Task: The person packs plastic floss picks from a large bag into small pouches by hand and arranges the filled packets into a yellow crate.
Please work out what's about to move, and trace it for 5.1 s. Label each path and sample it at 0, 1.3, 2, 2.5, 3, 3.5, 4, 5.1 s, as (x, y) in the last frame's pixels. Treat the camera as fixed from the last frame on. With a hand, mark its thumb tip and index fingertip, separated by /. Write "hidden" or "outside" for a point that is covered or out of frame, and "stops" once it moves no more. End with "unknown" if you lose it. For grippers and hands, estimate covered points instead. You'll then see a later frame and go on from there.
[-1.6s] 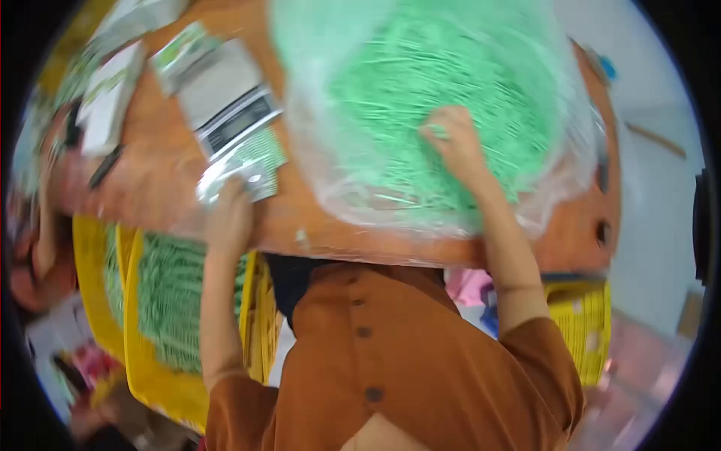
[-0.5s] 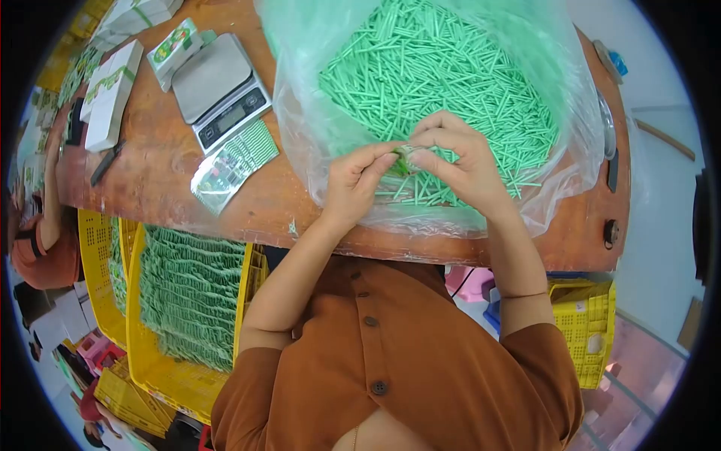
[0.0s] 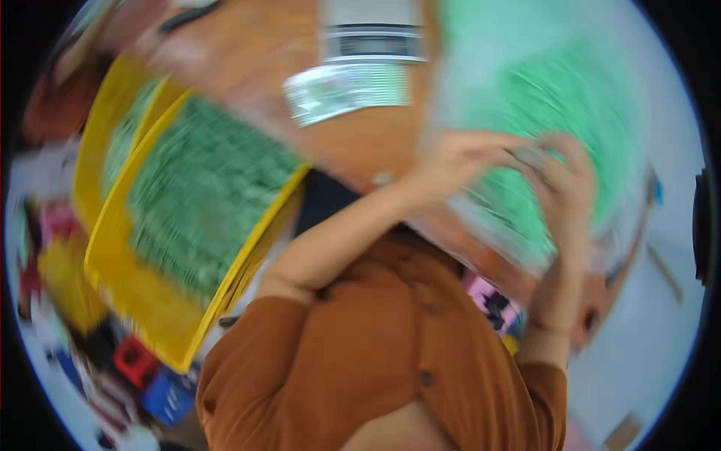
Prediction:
small green and silver pouch: (321, 94) (321, 94) (321, 94) (321, 94) (342, 98) (506, 186) (537, 161) (190, 263)
bunch of green sticks: hidden hidden (576, 186) (573, 170) (570, 160) (567, 175) hidden hidden
left hand: (500, 155)/(513, 138) (280, 179)/(277, 162) (601, 150)/(595, 124) (340, 112)/(349, 85) (355, 121)/(363, 114) (506, 197)/(500, 183) (531, 162)/(537, 158) (187, 270)/(178, 266)
right hand: (530, 172)/(534, 153) (532, 209)/(532, 197) (565, 189)/(562, 188) (556, 169)/(562, 158) (565, 152)/(562, 150) (567, 166)/(550, 168) (570, 176)/(574, 165) (389, 246)/(380, 241)

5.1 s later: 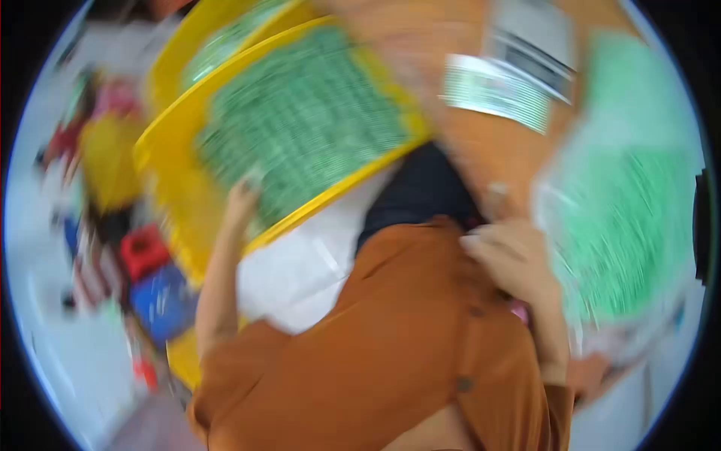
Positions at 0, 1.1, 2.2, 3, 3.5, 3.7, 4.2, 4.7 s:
small green and silver pouch: (473, 83) (473, 83) (481, 82) (571, 243) (608, 247) (507, 226) (247, 164) hidden
bunch of green sticks: hidden (637, 278) (633, 246) (637, 274) hidden hidden hidden hidden
left hand: (250, 184)/(241, 176) (551, 218)/(557, 214) (484, 116)/(500, 102) (573, 254)/(578, 237) (594, 242)/(603, 241) (461, 206)/(487, 191) (269, 169)/(262, 151) (493, 175)/(507, 171)
right hand: (493, 253)/(491, 245) (630, 279)/(629, 272) (632, 232)/(627, 229) (638, 262)/(625, 252) (608, 256)/(618, 251) (550, 255)/(555, 247) (603, 282)/(605, 271) (601, 259)/(609, 254)

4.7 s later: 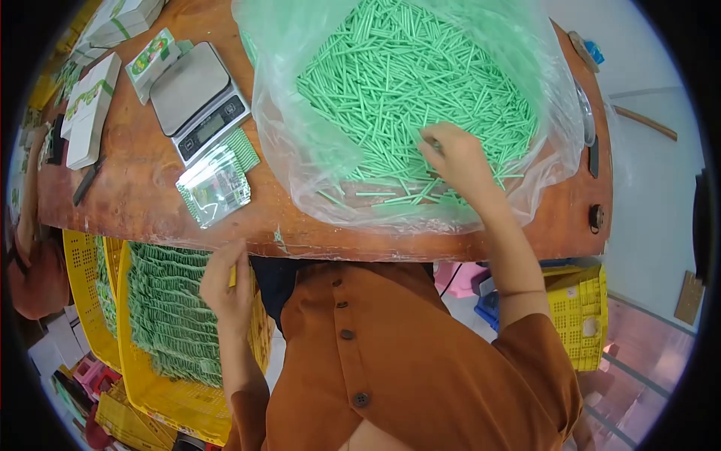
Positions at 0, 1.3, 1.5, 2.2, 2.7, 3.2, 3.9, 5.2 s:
small green and silver pouch: (214, 188) (214, 188) (214, 188) (208, 187) (212, 174) (214, 174) (401, 145) (387, 154)
bunch of green sticks: hidden (480, 77) (430, 124) (440, 109) (447, 99) (443, 91) (439, 98) (413, 137)
left hand: (242, 254)/(241, 245) (431, 24)/(432, 21) (258, 70)/(249, 36) (215, 214)/(213, 203) (210, 196)/(214, 181) (216, 193)/(218, 184) (405, 152)/(386, 145) (396, 173)/(376, 165)
right hand: (420, 155)/(422, 140) (481, 67)/(467, 70) (438, 124)/(438, 116) (430, 102)/(432, 103) (448, 110)/(448, 91) (441, 96)/(443, 92) (444, 83)/(430, 102) (404, 126)/(387, 129)

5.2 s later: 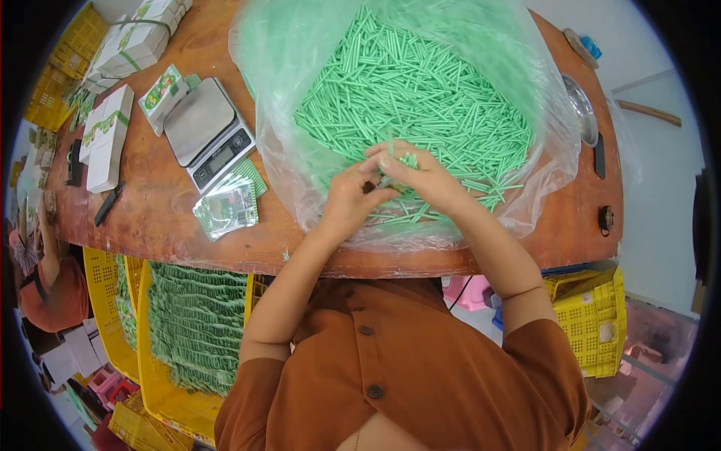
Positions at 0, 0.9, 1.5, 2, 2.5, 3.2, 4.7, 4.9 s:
small green and silver pouch: (381, 177) (375, 144) (374, 138) (322, 161) (365, 145) (360, 131) hidden hidden
few green sticks: hidden hidden hidden (420, 136) (400, 109) hidden hidden hidden
left hand: (391, 194)/(373, 188) (359, 149)/(364, 137) (348, 145)/(363, 125) (289, 169)/(304, 146) (343, 154)/(351, 140) (321, 144)/(334, 125) (209, 364)/(213, 368) (197, 315)/(199, 309)
right hand: (389, 152)/(375, 155) (466, 113)/(468, 110) (456, 84)/(446, 75) (419, 140)/(417, 130) (408, 106)/(410, 93) (384, 114)/(374, 102) (445, 127)/(440, 118) (412, 160)/(409, 153)

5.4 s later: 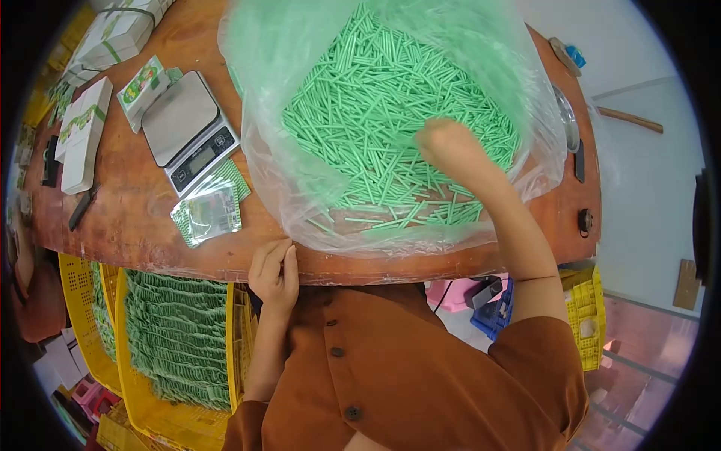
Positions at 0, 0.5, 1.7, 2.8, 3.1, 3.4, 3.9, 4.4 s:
small green and silver pouch: (207, 213) (207, 213) (207, 213) (383, 188) (378, 177) (374, 183) (377, 175) (344, 207)
bunch of green sticks: hidden hidden (422, 118) (451, 138) hidden hidden hidden hidden
left hand: (289, 247)/(287, 241) (284, 251)/(280, 243) (257, 186)/(235, 141) (383, 204)/(369, 195) (374, 189)/(374, 176) (368, 185)/(373, 173) (359, 191)/(366, 177) (314, 252)/(310, 213)
right hand: (426, 148)/(422, 136) (418, 157)/(408, 149) (422, 119)/(413, 101) (427, 132)/(402, 146) (416, 151)/(399, 134) (404, 169)/(401, 160) (424, 158)/(425, 140) (355, 215)/(336, 222)

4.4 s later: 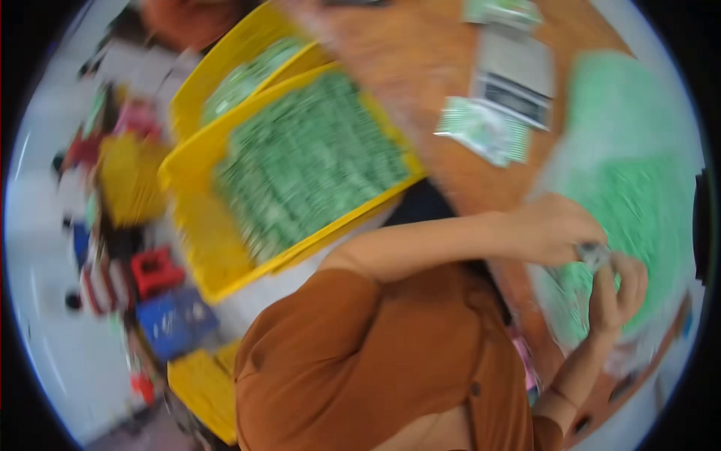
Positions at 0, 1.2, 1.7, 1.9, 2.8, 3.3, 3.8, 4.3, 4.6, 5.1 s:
small green and silver pouch: (473, 127) (473, 127) (473, 127) (473, 127) (473, 127) (473, 127) (476, 124) (482, 129) (576, 263) (571, 266)
bunch of green sticks: hidden hidden (615, 253) (623, 250) (603, 265) (651, 269) (625, 283) (614, 275) (633, 271) (621, 274)
left hand: (568, 255)/(593, 238) (518, 227)/(521, 225) (618, 217)/(620, 199) (650, 227)/(650, 222) (630, 239)/(638, 227) (659, 224)/(659, 246) (477, 150)/(492, 142) (487, 151)/(494, 147) (569, 270)/(573, 254) (570, 273)/(574, 257)
right hand: (601, 265)/(603, 260) (611, 275)/(617, 268) (614, 254)/(617, 235) (615, 255)/(623, 228) (599, 273)/(608, 260) (653, 257)/(655, 251) (620, 274)/(617, 274) (613, 268)/(618, 263) (633, 260)/(623, 257) (622, 262)/(607, 255)

